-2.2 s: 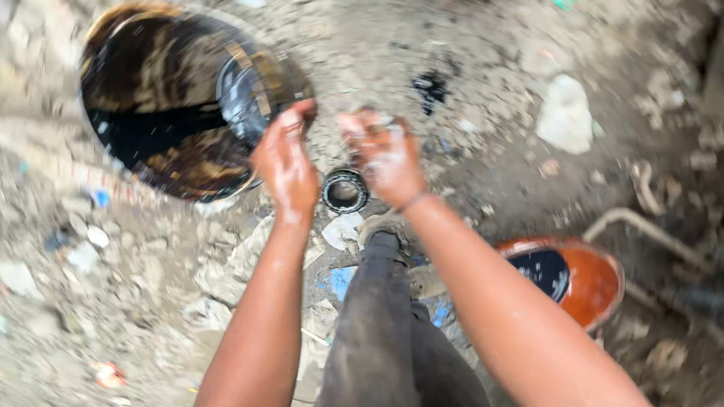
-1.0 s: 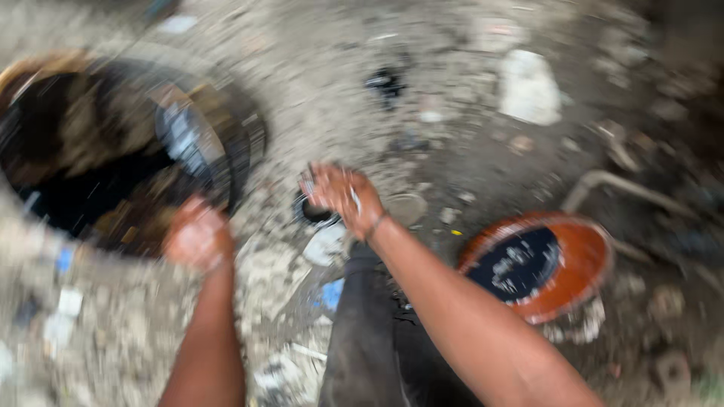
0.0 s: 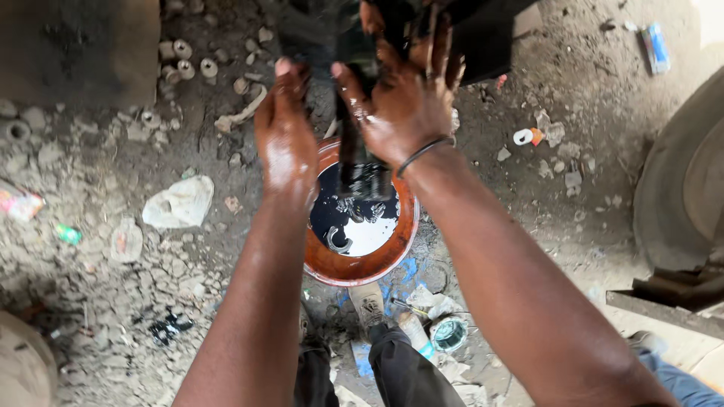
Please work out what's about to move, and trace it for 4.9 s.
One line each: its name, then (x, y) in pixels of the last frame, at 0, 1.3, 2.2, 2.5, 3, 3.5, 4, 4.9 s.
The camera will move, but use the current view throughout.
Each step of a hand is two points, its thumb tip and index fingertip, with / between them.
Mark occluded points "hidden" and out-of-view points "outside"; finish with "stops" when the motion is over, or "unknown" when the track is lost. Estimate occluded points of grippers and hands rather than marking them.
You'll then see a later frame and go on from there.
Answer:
left hand: (276, 65)/(302, 61) (90, 202)/(151, 174) outside outside outside outside (256, 263)/(245, 242) (335, 115)/(310, 85)
right hand: (335, 69)/(370, 2) (254, 163)/(226, 179) outside outside outside (195, 357)/(208, 305) (316, 172)/(330, 120) (344, 18)/outside

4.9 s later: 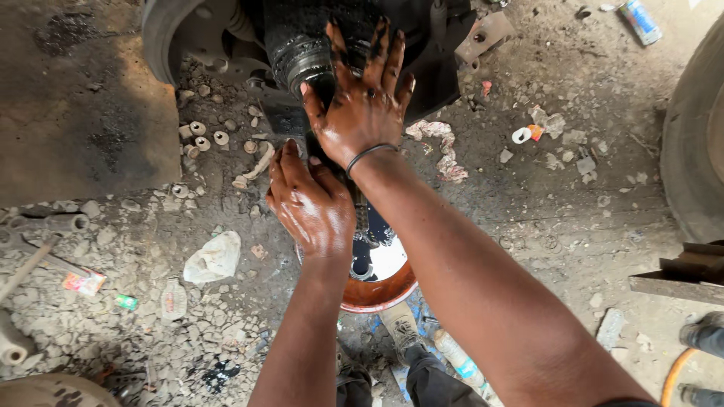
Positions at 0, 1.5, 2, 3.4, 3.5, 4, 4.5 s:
left hand: (311, 161)/(288, 141) (309, 171)/(297, 150) (306, 170)/(299, 152) (307, 166)/(299, 148) (306, 167)/(298, 150) (308, 163)/(300, 148) (305, 156)/(294, 145)
right hand: (305, 85)/(331, 22) (381, 105)/(376, 104) (383, 98)/(376, 91) (367, 64)/(386, 52) (379, 64)/(386, 58) (373, 88)/(375, 84) (375, 103)/(372, 103)

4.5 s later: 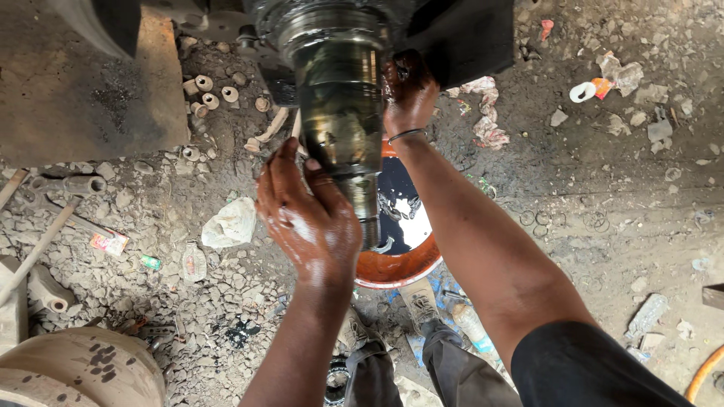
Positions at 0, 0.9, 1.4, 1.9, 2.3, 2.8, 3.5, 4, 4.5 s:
left hand: (304, 157)/(291, 139) (286, 166)/(260, 147) (184, 191)/(176, 174) (142, 240)/(146, 224) (146, 266)/(148, 248) (167, 271)/(165, 256) (160, 290)/(162, 276) outside outside
right hand: (403, 62)/(400, 63) (378, 88)/(367, 93) (315, 61)/(291, 65) (292, 38)/(253, 56) (295, 18)/(245, 49) outside/(236, 26) (272, 128)/(253, 127) outside outside

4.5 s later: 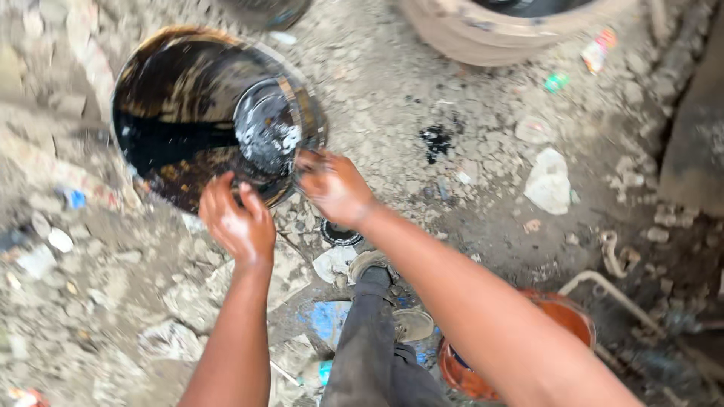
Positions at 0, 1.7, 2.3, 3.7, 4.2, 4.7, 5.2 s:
black oil-soaked rag: hidden hidden hidden (481, 324) (486, 313) (504, 362) outside
left hand: (248, 183)/(239, 175) (403, 193)/(407, 177) outside (530, 328)/(526, 317) (524, 326)/(520, 311) (519, 341)/(510, 341) outside
right hand: (310, 180)/(306, 171) (611, 361)/(671, 341) outside (489, 328)/(488, 331) (479, 315)/(486, 318) (514, 388)/(512, 373) outside

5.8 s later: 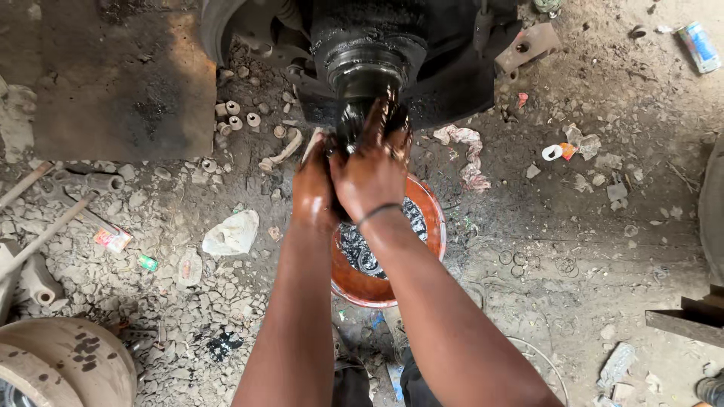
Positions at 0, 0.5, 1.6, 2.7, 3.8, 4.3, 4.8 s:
orange plastic basin: (382, 237) (382, 237) (370, 234) (352, 210) (357, 216) stops
black oil-soaked rag: (360, 127) (387, 141) (426, 150) (415, 138) (372, 167) (384, 182) (395, 195)
left hand: (319, 138)/(337, 132) (319, 149)/(317, 156) (329, 266)/(328, 271) (307, 236)/(297, 241) (314, 146)/(319, 145) (339, 135)/(322, 139) (338, 139)/(328, 142)
right hand: (331, 146)/(389, 98) (392, 133)/(383, 136) (397, 145)/(396, 135) (431, 198)/(432, 182) (359, 189)/(364, 155) (390, 129)/(357, 122) (391, 203)/(377, 191)

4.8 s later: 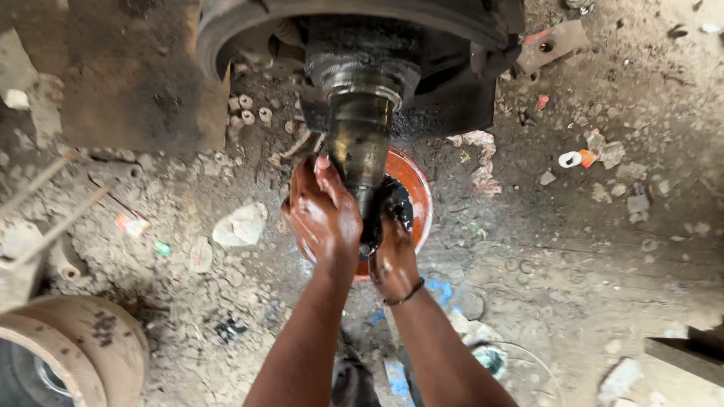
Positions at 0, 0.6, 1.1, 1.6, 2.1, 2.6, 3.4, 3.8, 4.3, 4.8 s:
black oil-soaked rag: (388, 203) (378, 113) (346, 88) (335, 146) (325, 198) (328, 180) (353, 215) (354, 249) (355, 260) (352, 254)
left hand: (322, 158)/(316, 156) (372, 142)/(354, 118) (351, 103)/(316, 86) (326, 100)/(364, 126) (348, 210)/(345, 211) (344, 174)/(325, 176) (333, 197)/(356, 201) (338, 198)/(324, 174) (343, 245)/(341, 227) (343, 255)/(341, 245)
right hand: (383, 212)/(372, 198) (430, 146)/(407, 118) (389, 171)/(399, 141) (404, 183)/(405, 158) (409, 174)/(410, 155) (410, 160)/(396, 151) (356, 250)/(380, 213) (391, 214)/(364, 192) (358, 260)/(359, 255) (360, 255)/(357, 254)

